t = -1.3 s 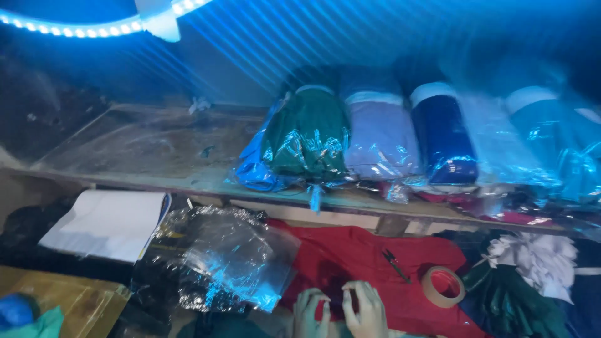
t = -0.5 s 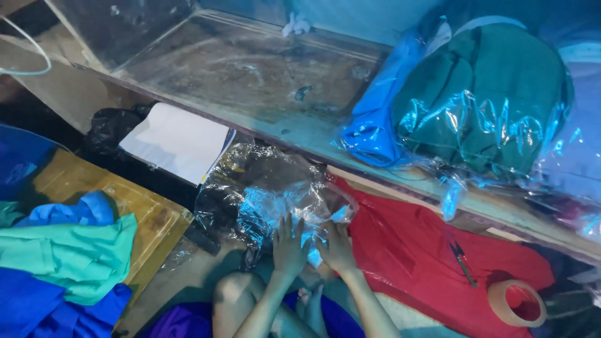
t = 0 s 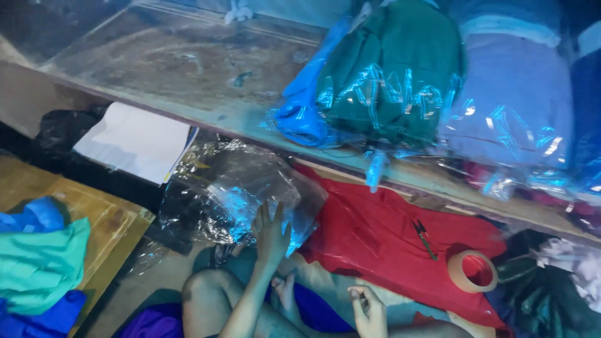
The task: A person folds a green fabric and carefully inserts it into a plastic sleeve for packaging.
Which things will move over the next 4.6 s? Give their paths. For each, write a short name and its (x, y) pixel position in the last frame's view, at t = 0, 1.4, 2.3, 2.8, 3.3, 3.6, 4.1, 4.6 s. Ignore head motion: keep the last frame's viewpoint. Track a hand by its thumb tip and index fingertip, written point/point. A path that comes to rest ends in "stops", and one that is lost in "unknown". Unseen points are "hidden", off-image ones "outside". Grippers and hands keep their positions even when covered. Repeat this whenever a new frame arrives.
brown tape roll: (472, 271) (472, 271) (472, 271) (478, 255) (471, 253) (467, 247) (481, 254) (481, 254)
bundle of white fabric pieces: (575, 266) (575, 266) (575, 266) (575, 266) (575, 266) (594, 273) (585, 265) outside
left hand: (290, 225)/(280, 202) (408, 273)/(410, 246) (486, 299)/(492, 254) (490, 300)/(492, 259) (483, 290)/(484, 259) (473, 275)/(481, 250) (548, 296)/(557, 263) (564, 293)/(540, 265)
right hand: (355, 290)/(352, 288) (458, 337)/(450, 325) (460, 330)/(460, 321) (473, 324)/(470, 318) (519, 280)/(546, 278) (538, 277)/(566, 281) (550, 278)/(561, 271) (557, 293)/(558, 291)

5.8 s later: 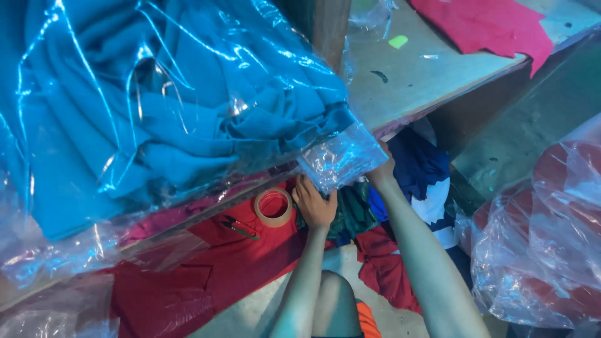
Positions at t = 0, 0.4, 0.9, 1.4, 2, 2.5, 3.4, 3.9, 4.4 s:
bundle of dark green fabric pieces: (347, 211) (347, 211) (346, 202) (341, 214) (335, 211) (347, 195) (216, 293) (144, 332) (167, 315)
brown tape roll: (273, 207) (273, 207) (273, 207) (273, 207) (273, 207) (273, 207) (259, 220) (251, 202) (209, 223)
small thread snips: (240, 228) (240, 228) (240, 228) (240, 228) (240, 228) (240, 228) (240, 228) (240, 228) (245, 209)
bundle of white fabric pieces: (369, 155) (381, 151) (324, 171) stops
white cloth tie strip: hidden hidden hidden hidden hidden hidden (216, 262) (153, 290) (195, 272)
left hand: (333, 181)/(307, 170) (328, 182)/(311, 174) (304, 188)/(303, 186) (297, 189)/(302, 182) (306, 178)/(305, 177) (327, 173)/(306, 169) (199, 298)/(211, 291) (143, 330)/(152, 316) (179, 298)/(176, 285)
right hand: (337, 168)/(351, 158) (344, 176)/(362, 153) (370, 169)/(380, 159) (346, 191)/(358, 187) (336, 188)/(340, 183) (339, 181)/(344, 177) (267, 236)/(266, 222) (285, 197)/(288, 179) (267, 208)/(268, 194)

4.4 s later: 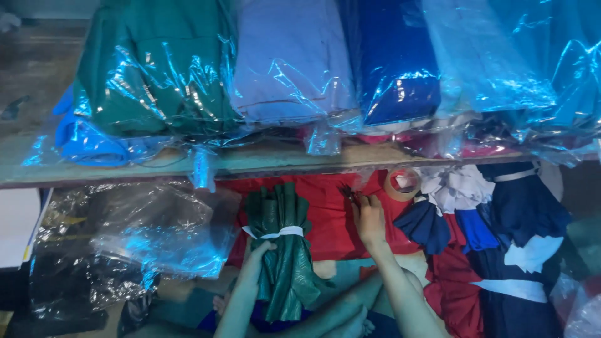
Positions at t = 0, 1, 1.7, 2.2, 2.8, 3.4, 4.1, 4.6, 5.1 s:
bundle of dark green fabric pieces: (282, 249) (318, 217) (319, 221) (330, 205) (329, 213) (326, 213) (329, 213) (328, 208) (330, 202)
small thread snips: (350, 195) (375, 172) (382, 181) stops
white cloth tie strip: (286, 232) (314, 197) (317, 206) (333, 188) (326, 192) (328, 190) (327, 192) (327, 191) (347, 201)
left hand: (271, 246)/(268, 236) (305, 213)/(294, 191) (316, 225)/(300, 208) (335, 207)/(333, 184) (332, 220)/(335, 198) stops
right hand: (356, 205)/(361, 193) (374, 183)/(381, 165) (323, 218)/(338, 210) (327, 189)/(341, 186) (336, 192)/(339, 190) (350, 188)/(356, 179) (340, 201)/(341, 198) stops

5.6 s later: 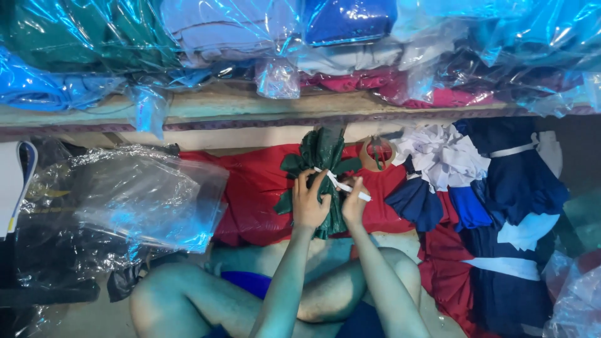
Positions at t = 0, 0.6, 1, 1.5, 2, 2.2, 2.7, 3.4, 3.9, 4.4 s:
bundle of dark green fabric pieces: (322, 178) (324, 178) (327, 185) (327, 185) (329, 190) (330, 188) (332, 193) (330, 189) (327, 184) (352, 183)
white cloth tie strip: (342, 186) (339, 178) (337, 184) (333, 181) (337, 179) (338, 181) (337, 185) (341, 177) (340, 181) (365, 175)
left hand: (323, 197)/(328, 172) (336, 180)/(333, 171) (321, 180)/(329, 174) (324, 181)/(326, 176) (323, 181)/(328, 179) (329, 185)/(334, 180) (332, 188)/(328, 184) (321, 173)/(321, 178) (332, 174)/(311, 171) (352, 165)/(336, 165)
right hand: (360, 179)/(340, 184) (339, 182)/(339, 173) (351, 182)/(339, 179) (335, 186)/(336, 179) (349, 180)/(348, 179) (342, 184)/(341, 180) (347, 187)/(349, 187) (359, 182)/(357, 180) (341, 187)/(344, 182) (364, 179)/(368, 173)

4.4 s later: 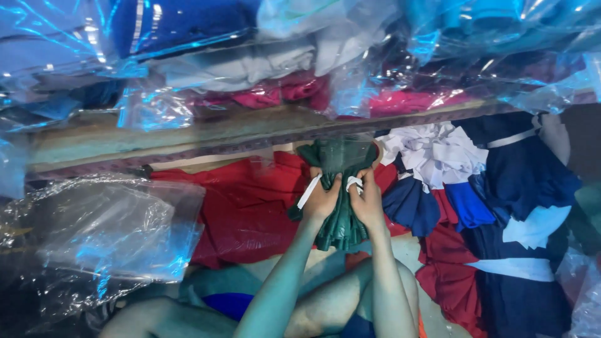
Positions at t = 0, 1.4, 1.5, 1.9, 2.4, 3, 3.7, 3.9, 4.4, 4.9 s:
bundle of dark green fabric pieces: (340, 192) (344, 193) (344, 193) (344, 193) (344, 193) (344, 193) (344, 193) (341, 192) (283, 204) (283, 204)
single dark green fabric piece: hidden (300, 202) (295, 201) (255, 201) (261, 209) (242, 217) (251, 218) (253, 218) (254, 217) (259, 218)
white cloth tie strip: (353, 183) (381, 218) stops
left hand: (340, 172)/(324, 171) (289, 186)/(293, 185) (274, 187)/(278, 185) (238, 183)/(240, 184) (251, 205)/(247, 203) (237, 202)/(235, 199) (252, 212)/(248, 197) stops
right hand: (355, 185)/(359, 178) (348, 200)/(343, 200) (317, 205)/(312, 205) (305, 206)/(305, 197) (271, 206)/(274, 203) (368, 144)/(368, 143) (285, 189)/(291, 185) (308, 196)/(315, 182) (288, 197)/(294, 194) (267, 208)/(265, 210)

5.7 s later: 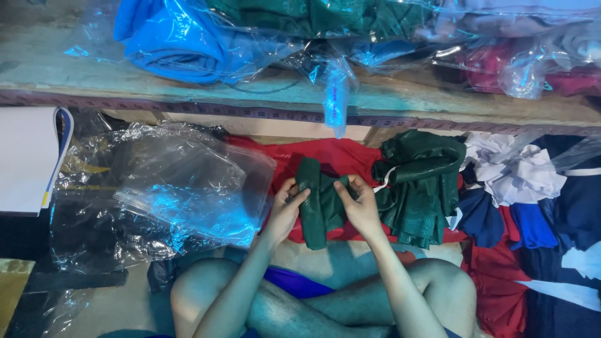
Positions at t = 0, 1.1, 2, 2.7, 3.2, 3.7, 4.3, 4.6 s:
single dark green fabric piece: (319, 201) (357, 207) (328, 208) (330, 217) (324, 232) (316, 226) (317, 226) (319, 219)
left hand: (308, 190)/(303, 179) (319, 229)/(315, 236) (331, 220)/(327, 192) (321, 201)/(316, 183) (312, 200)/(311, 193) (296, 193)/(301, 183) (297, 191)/(293, 184) (296, 188)/(293, 179)
right hand: (336, 183)/(336, 185) (381, 150)/(375, 146) (339, 202)/(342, 184) (352, 171)/(348, 171) (345, 200)/(340, 177) (337, 190)/(348, 192) (336, 189)/(341, 183) (337, 186)/(343, 182)

